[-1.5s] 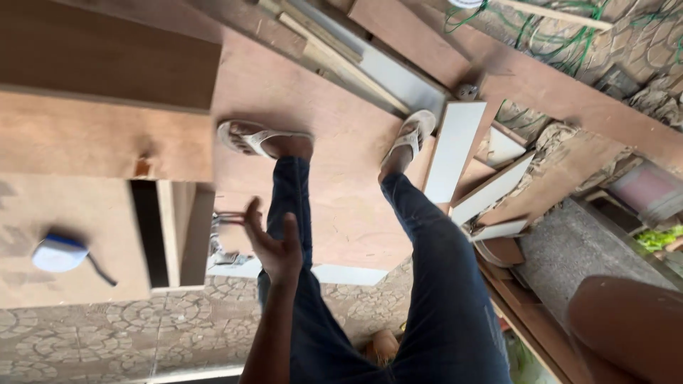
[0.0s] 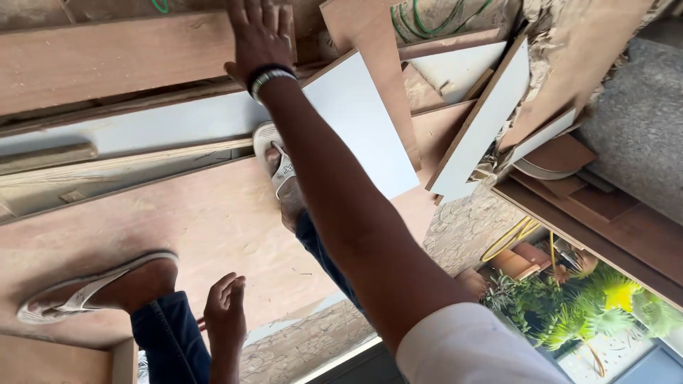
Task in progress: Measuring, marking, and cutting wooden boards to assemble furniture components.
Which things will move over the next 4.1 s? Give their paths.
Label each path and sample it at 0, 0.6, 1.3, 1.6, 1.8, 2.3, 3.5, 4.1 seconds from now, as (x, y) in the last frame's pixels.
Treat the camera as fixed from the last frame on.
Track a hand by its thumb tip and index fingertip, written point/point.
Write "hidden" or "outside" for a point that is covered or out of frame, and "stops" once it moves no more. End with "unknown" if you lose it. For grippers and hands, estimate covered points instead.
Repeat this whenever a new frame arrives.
long plywood strip with one white laminated face: (374, 53) (368, 61) (487, 288) hidden hidden hidden outside outside
left hand: (238, 280)/(234, 274) (247, 278)/(243, 272) (258, 269)/(167, 222) outside/(13, 284) outside outside outside outside
right hand: (234, 64)/outside (364, 58)/(396, 36) (468, 188)/(501, 149) outside outside outside outside outside

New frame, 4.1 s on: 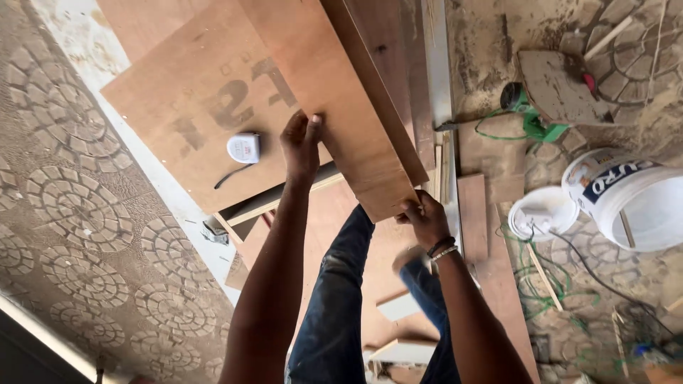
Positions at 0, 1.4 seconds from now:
long plywood strip with one white laminated face: (317, 75) (301, 96)
left hand: (314, 118)/(318, 114) (274, 136)/(288, 130)
right hand: (404, 203)/(402, 199) (394, 227)/(401, 214)

